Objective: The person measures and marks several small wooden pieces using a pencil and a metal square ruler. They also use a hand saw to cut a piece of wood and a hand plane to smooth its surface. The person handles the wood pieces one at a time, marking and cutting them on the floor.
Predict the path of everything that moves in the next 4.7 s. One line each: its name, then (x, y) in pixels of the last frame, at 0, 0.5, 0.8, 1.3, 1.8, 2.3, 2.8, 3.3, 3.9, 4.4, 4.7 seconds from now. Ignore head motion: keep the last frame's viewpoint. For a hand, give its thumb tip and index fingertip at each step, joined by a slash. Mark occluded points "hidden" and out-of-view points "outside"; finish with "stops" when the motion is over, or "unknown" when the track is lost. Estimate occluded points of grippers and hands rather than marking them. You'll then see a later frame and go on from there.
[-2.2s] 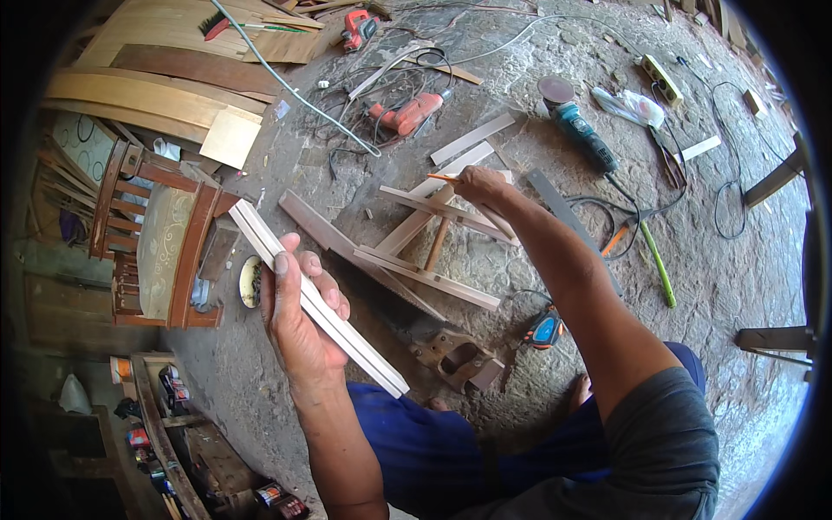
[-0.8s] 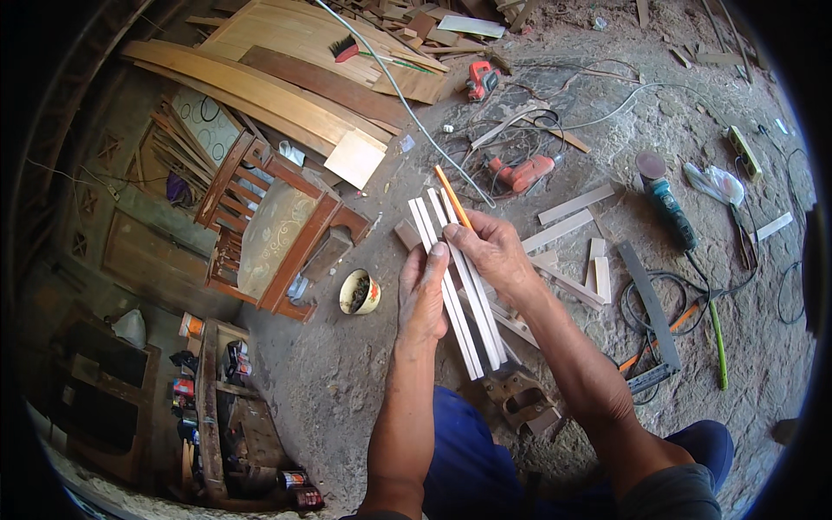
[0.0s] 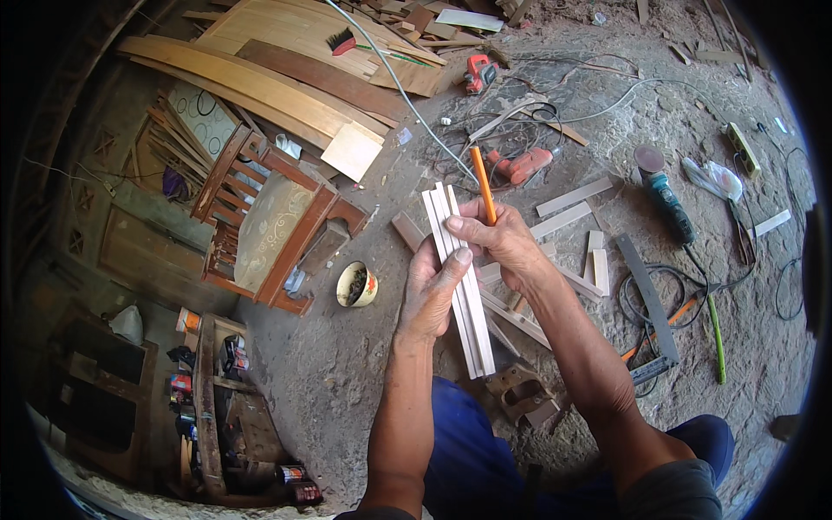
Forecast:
bundle of pale wooden strips: (458, 279) (458, 283) (462, 285) (473, 281) (417, 277) (386, 287) (376, 293) (375, 275) (368, 292) (370, 296) (385, 319)
pale wooden strip: (472, 276) (490, 275) (486, 272) (486, 277) hidden hidden hidden hidden hidden hidden hidden
orange pencil: (484, 185) (506, 170) (518, 177) (481, 197) (436, 290) (451, 294) (437, 329) (441, 290) (482, 319) (504, 336) (514, 343)
hand saw with wooden handle: (501, 361) (501, 361) (501, 361) (501, 361) (501, 361) (501, 361) (501, 361) (501, 361) (483, 337) (483, 344) (499, 284)
left hand: (463, 249)/(460, 226) (467, 250)/(465, 228) (473, 250)/(471, 234) (473, 247)/(475, 229) (398, 235)/(397, 236) (355, 241)/(358, 247) (350, 248)/(354, 251) (361, 240)/(347, 237) (368, 266)/(350, 262) (381, 289)/(360, 281) (389, 290)/(373, 285)
right hand: (449, 222)/(449, 215) (475, 191)/(466, 203) (488, 189)/(471, 199) (463, 205)/(459, 209) (425, 321)/(418, 248) (434, 342)/(411, 272) (433, 367)/(398, 296) (429, 309)/(426, 274) (510, 411)/(500, 387) (517, 399)/(499, 380) (540, 339)/(524, 317)

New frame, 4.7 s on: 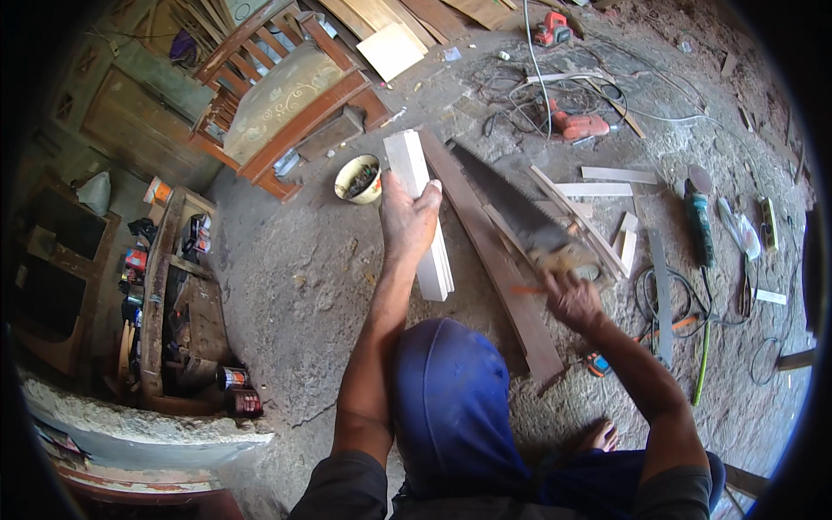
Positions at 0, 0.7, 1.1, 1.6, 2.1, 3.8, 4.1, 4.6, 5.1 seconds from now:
bundle of pale wooden strips: (419, 214) (434, 211) (437, 221) (463, 244) (517, 223) (489, 314) (475, 322) stops
pale wooden strip: hidden hidden hidden hidden hidden (517, 219) (530, 227) (533, 228) (538, 231)
orange pencil: (526, 290) (563, 274) (559, 276) (610, 274) (614, 261) (480, 296) (457, 315) (458, 312) (463, 304)
hand saw with wooden handle: (530, 224) (575, 210) (578, 214) (611, 205) (613, 213) (615, 222) stops
left hand: (436, 182)/(416, 171) (449, 181)/(425, 171) (454, 190)/(434, 177) (482, 220)/(474, 200) (547, 219)/(545, 192) (531, 213)/(531, 212) (537, 219)/(535, 219) (539, 221)/(537, 220) (545, 225)/(545, 219)
right hand: (552, 295)/(545, 266) (583, 280)/(578, 255) (582, 279)/(578, 251) (627, 277)/(623, 247) (630, 266)/(632, 259) (486, 312)/(485, 309) (478, 332)/(479, 325) (478, 326)/(476, 325) (479, 318)/(477, 318)

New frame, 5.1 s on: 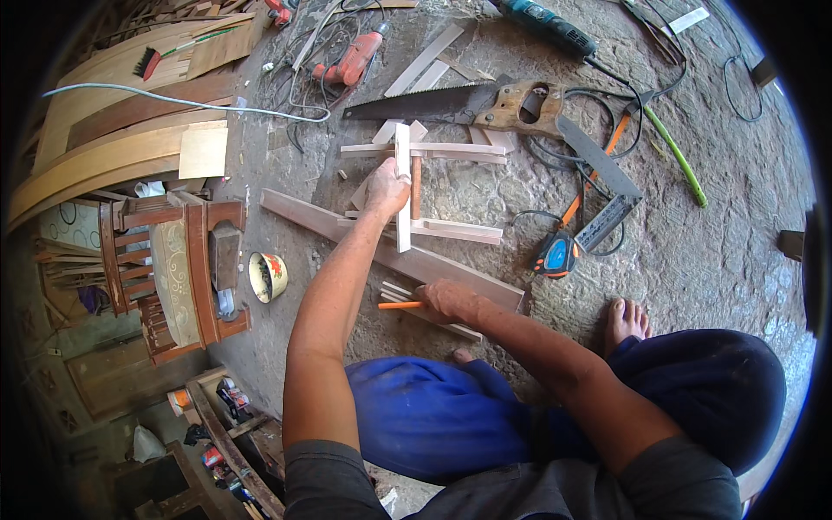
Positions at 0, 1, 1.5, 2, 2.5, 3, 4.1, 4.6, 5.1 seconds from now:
orange pencil: (402, 305) (401, 301) (400, 301) (405, 279) (454, 235) (455, 234) (471, 244) (456, 250) (452, 248)
right hand: (424, 305)/(425, 303) (423, 302)/(426, 302) (429, 305)/(425, 300) (424, 292)/(422, 286) (433, 250)/(425, 259) (431, 249)/(423, 262) (438, 224)/(425, 238) (427, 234)/(423, 234) (423, 234)/(419, 236)

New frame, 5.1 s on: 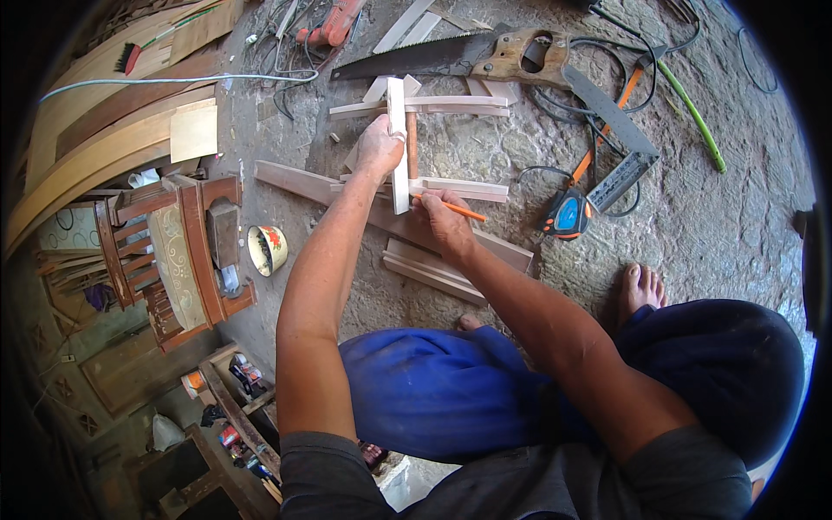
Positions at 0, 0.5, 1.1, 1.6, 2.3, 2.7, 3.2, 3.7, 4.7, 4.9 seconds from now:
bundle of pale wooden strips: (434, 272) (434, 272) (434, 272) (434, 272) (426, 265) (426, 263) (398, 248) (396, 238) (351, 258) (348, 259)
pale wooden strip: (398, 146) (398, 146) (398, 146) (398, 145) (336, 208) (396, 295) (392, 250) hidden hidden hidden
orange pencil: (455, 208) (455, 208) (457, 208) (459, 206) (420, 290) (423, 279) (402, 254) (396, 244) (389, 269) (389, 269)
left hand: (396, 134)/(396, 124) (396, 135)/(396, 127) (397, 134)/(396, 127) (398, 133)/(398, 124) (328, 194)/(329, 184) (377, 288)/(384, 283) (390, 248)/(400, 238) (369, 232)/(382, 214) (309, 249)/(311, 235) (304, 251)/(303, 247)
right hand: (423, 194)/(419, 196) (424, 194)/(419, 198) (422, 193)/(419, 197) (428, 190)/(421, 197) (443, 281)/(435, 251) (445, 278)/(449, 260) (409, 268)/(408, 242) (402, 272)/(388, 226) (416, 265)/(381, 240) (409, 274)/(382, 241)

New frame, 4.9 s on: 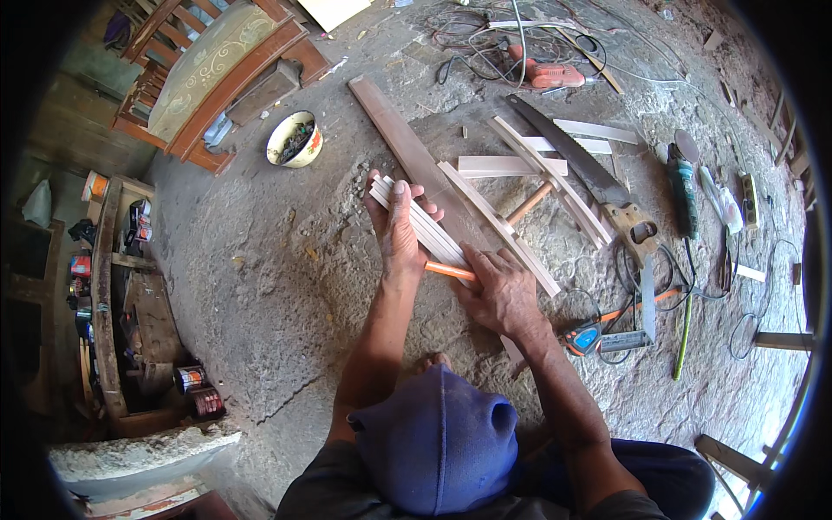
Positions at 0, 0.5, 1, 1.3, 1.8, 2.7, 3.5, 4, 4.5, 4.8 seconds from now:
bundle of pale wooden strips: (426, 230) (445, 235) (444, 232) (441, 229) (460, 224) (472, 229) (469, 234) stops
orange pencil: (450, 270) (497, 252) (516, 250) (518, 241) (542, 236) (496, 252) (513, 263) (505, 261) (534, 245) (500, 261)
left hand: (401, 184)/(380, 177) (398, 182)/(380, 176) (380, 187)/(362, 185) (382, 192)/(360, 186) (406, 212)/(379, 191) (499, 228)/(478, 181) (494, 230)/(475, 208) (502, 231)/(477, 216) (499, 250)/(486, 240) (500, 236)/(486, 235)
right hand: (462, 288)/(468, 245) (474, 282)/(473, 270) (529, 240)/(504, 263) (494, 265)/(490, 247) (517, 251)/(520, 227) (479, 273)/(482, 249) (491, 265)/(484, 246) (474, 269)/(476, 237) (504, 262)/(501, 244) (482, 274)/(494, 249)

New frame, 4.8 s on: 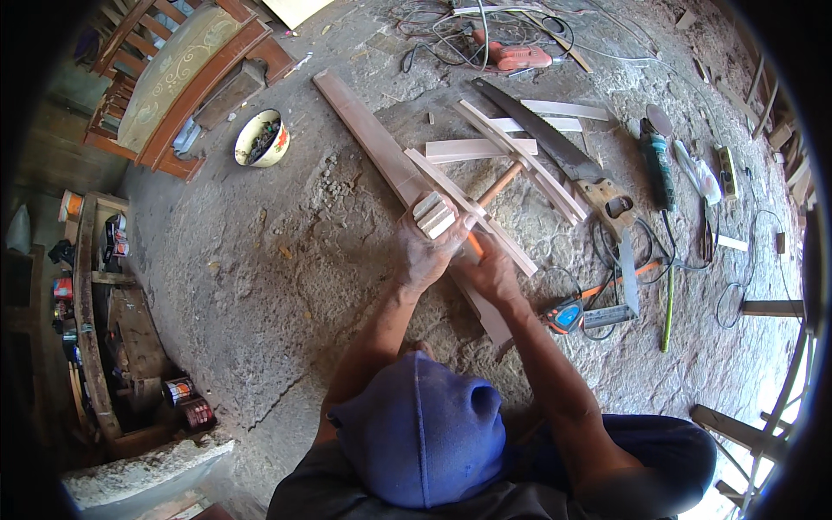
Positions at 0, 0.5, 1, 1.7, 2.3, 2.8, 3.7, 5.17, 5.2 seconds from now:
bundle of pale wooden strips: (437, 221) (438, 208) (450, 218) (449, 217) (444, 219) (432, 223) (442, 220) (456, 221) (456, 221)
orange pencil: (474, 244) (468, 237) hidden hidden hidden (456, 227) (508, 181) (467, 207) (466, 207)
left hand: (470, 217)/(456, 218) (471, 199)/(459, 203) (483, 213)/(466, 206) (480, 218)/(466, 201) (473, 222)/(466, 215) (465, 221)/(457, 214) (472, 226)/(469, 204) (488, 247)/(478, 215) (488, 248)/(478, 217)
right hand: (457, 259)/(467, 233) (443, 250)/(462, 235) (444, 249)/(458, 241) (444, 249)/(455, 236) (444, 250)/(457, 241) (446, 258)/(449, 230) (481, 217)/(477, 186) (427, 237)/(461, 193) (427, 238)/(461, 197)

